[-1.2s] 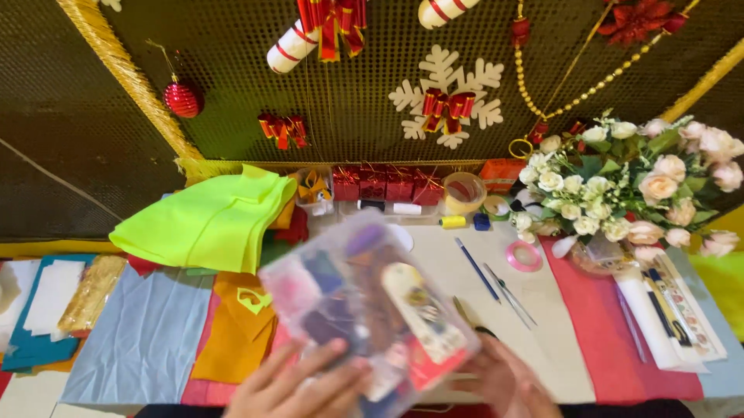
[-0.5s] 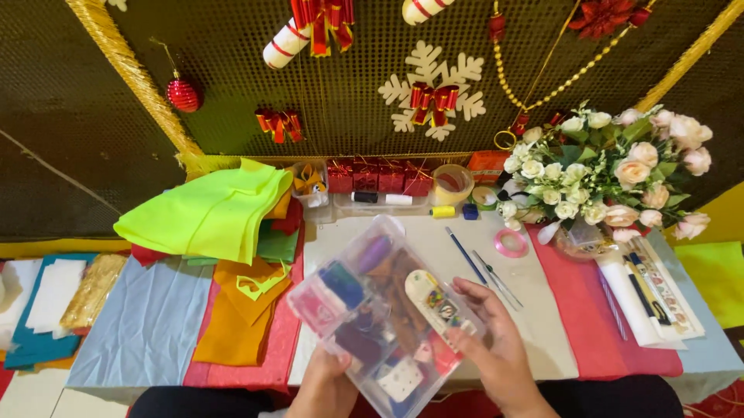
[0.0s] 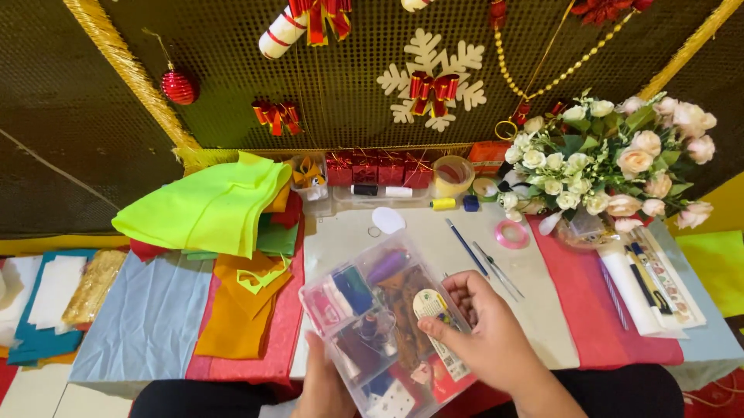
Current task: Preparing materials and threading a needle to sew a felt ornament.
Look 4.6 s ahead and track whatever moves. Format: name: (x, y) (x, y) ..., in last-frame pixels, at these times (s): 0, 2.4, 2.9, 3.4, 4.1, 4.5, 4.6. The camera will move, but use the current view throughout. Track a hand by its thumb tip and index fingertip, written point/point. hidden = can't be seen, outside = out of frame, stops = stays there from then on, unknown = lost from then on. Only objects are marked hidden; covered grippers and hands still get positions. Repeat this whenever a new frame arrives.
clear plastic sewing box: (389, 325) hidden hidden hidden (217, 244) (220, 191) (222, 191)
maroon thread spool: hidden (337, 362) (352, 348) (393, 281) (685, 235) (657, 241) (645, 245)
right hand: (425, 326)/(438, 296) (335, 378)/(350, 348) (357, 364)/(354, 340) (401, 300)/(387, 273) (715, 241)/(687, 206) (692, 251)/(632, 236) (681, 250)/(617, 245)

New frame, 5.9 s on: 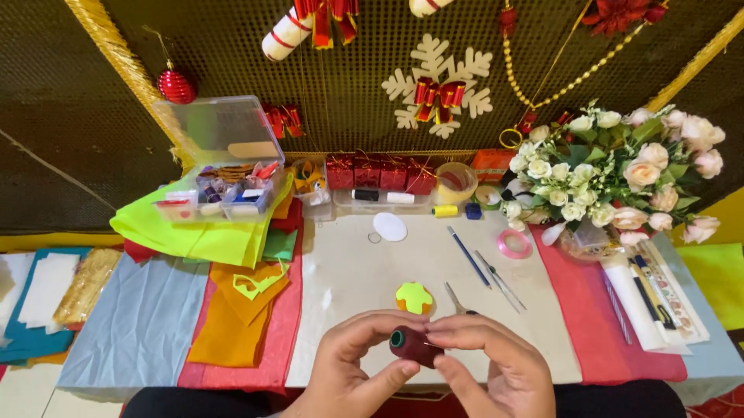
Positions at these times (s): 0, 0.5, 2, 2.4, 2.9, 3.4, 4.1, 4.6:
maroon thread spool: (415, 346) (370, 312) (369, 384) (353, 381) (353, 391) (334, 339) (261, 246) (266, 152)
thin sewing needle: (432, 345) (448, 348) (446, 381) (477, 373) (502, 384) (600, 372) (580, 358) (547, 331)
left hand: (415, 370)/(417, 334) (370, 328)/(366, 299) (434, 403)/(394, 384) (413, 401)/(378, 377) (407, 411)/(373, 389) (368, 356)/(355, 336) (283, 258)/(264, 250) (280, 166)/(265, 151)
right hand: (438, 370)/(434, 346) (458, 353)/(458, 348) (457, 392)/(454, 384) (482, 380)/(474, 372) (510, 391)/(505, 377) (612, 375)/(607, 365) (591, 362)/(585, 351) (552, 339)/(547, 331)

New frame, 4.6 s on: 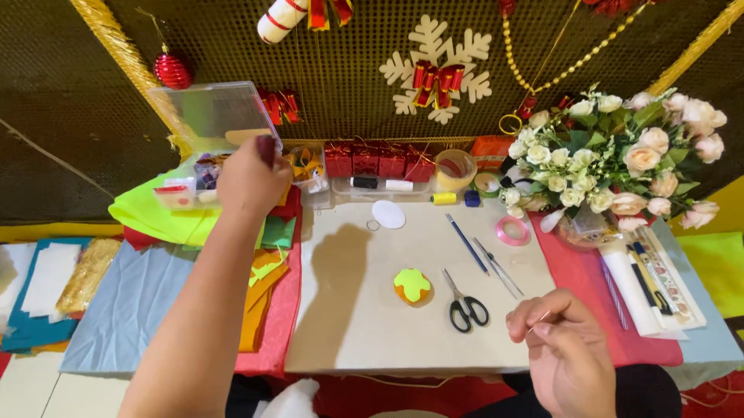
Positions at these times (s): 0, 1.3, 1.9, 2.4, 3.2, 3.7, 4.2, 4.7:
maroon thread spool: (266, 150) (386, 281) (437, 351) (434, 358) (435, 351) (446, 332) (411, 324) (382, 287)
thin sewing needle: (538, 322) (468, 302) (432, 319) (428, 321) (432, 319) (392, 304) (358, 291) (333, 254)
left hand: (280, 163)/(266, 149) (379, 299)/(382, 272) (421, 353)/(409, 321) (398, 345)/(401, 334) (390, 354)/(396, 346) (377, 344)/(376, 354) (362, 315)/(363, 302) (338, 272)/(339, 261)
right hand: (543, 330)/(538, 322) (480, 311)/(462, 296) (434, 362)/(419, 339) (430, 370)/(425, 350) (429, 363)/(437, 349) (447, 335)/(444, 325) (413, 337)/(410, 315) (386, 296)/(388, 280)

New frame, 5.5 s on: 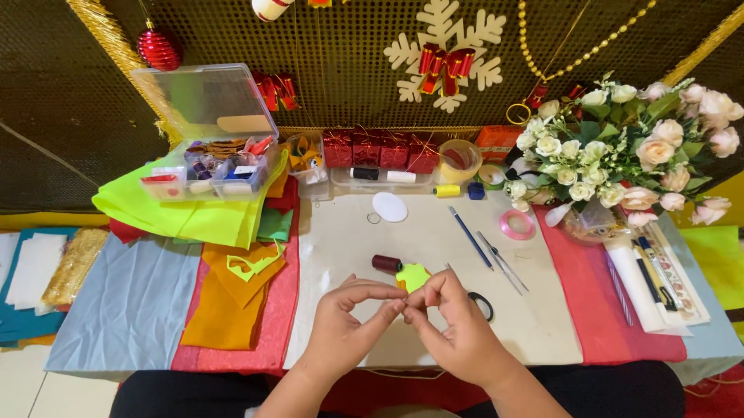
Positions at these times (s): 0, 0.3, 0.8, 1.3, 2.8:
maroon thread spool: (387, 264) (387, 264) (387, 264) (387, 264) (351, 244)
thin sewing needle: (405, 301) (406, 300) (410, 293) (421, 300) (476, 282)
left hand: (400, 309)/(403, 302) (398, 312)/(400, 310) (395, 310)/(397, 308) (377, 297)/(366, 297) (347, 257)/(354, 229)
right hand: (413, 316)/(431, 305) (413, 304)/(409, 289) (438, 284)/(424, 285) (430, 296)/(428, 267) (489, 270)/(501, 263)

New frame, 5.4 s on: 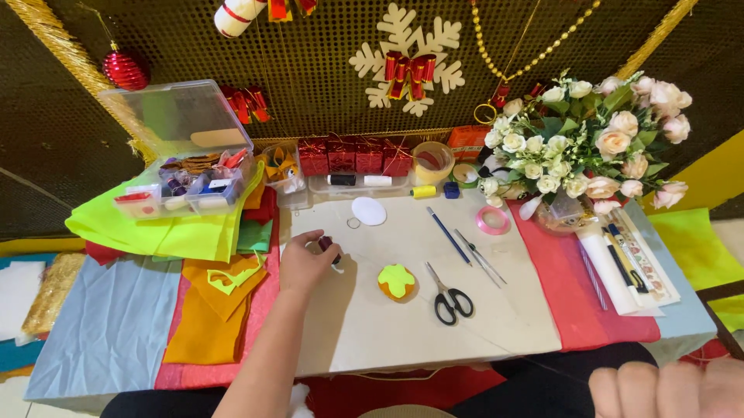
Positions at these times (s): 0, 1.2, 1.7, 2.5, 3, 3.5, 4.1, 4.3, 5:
maroon thread spool: (329, 250) (359, 234) stops
thin sewing needle: hidden (433, 361) (431, 370) (421, 367) (424, 366) (442, 369) (442, 384) stops
left hand: (334, 250)/(323, 237) (417, 372)/(409, 358) (412, 383)/(402, 343) (408, 380)/(392, 363) (409, 380)/(391, 365) (429, 388)/(417, 370) (434, 396)/(424, 389) stops

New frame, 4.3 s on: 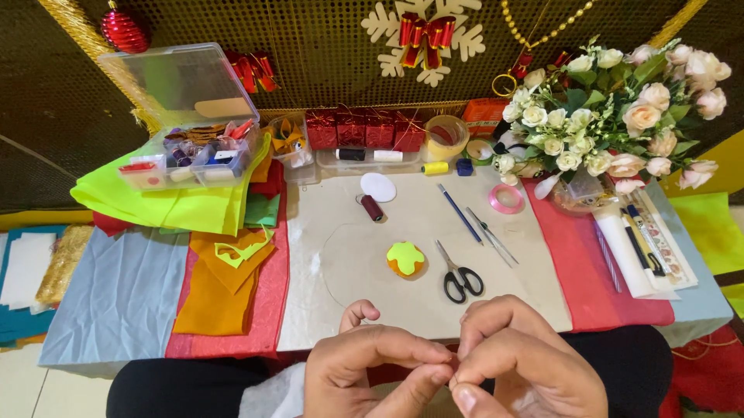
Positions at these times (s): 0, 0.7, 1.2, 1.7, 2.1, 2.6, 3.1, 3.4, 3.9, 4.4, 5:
left hand: (447, 375)/(436, 368) (443, 372)/(437, 366) (442, 372)/(436, 366) (442, 374)/(438, 366) (443, 375)/(439, 366) (444, 374)/(441, 368) (446, 374)/(443, 370) (452, 376)/(446, 372) (454, 381)/(448, 376) stops
right hand: (455, 392)/(465, 392) (460, 387)/(468, 389) (467, 384)/(469, 383) (467, 383)/(470, 384) (468, 385)/(470, 385) (470, 379)/(475, 379) (469, 380)/(474, 379) (469, 380)/(475, 382) (470, 385)/(471, 383) (475, 380)/(479, 382) (467, 382)/(474, 387)

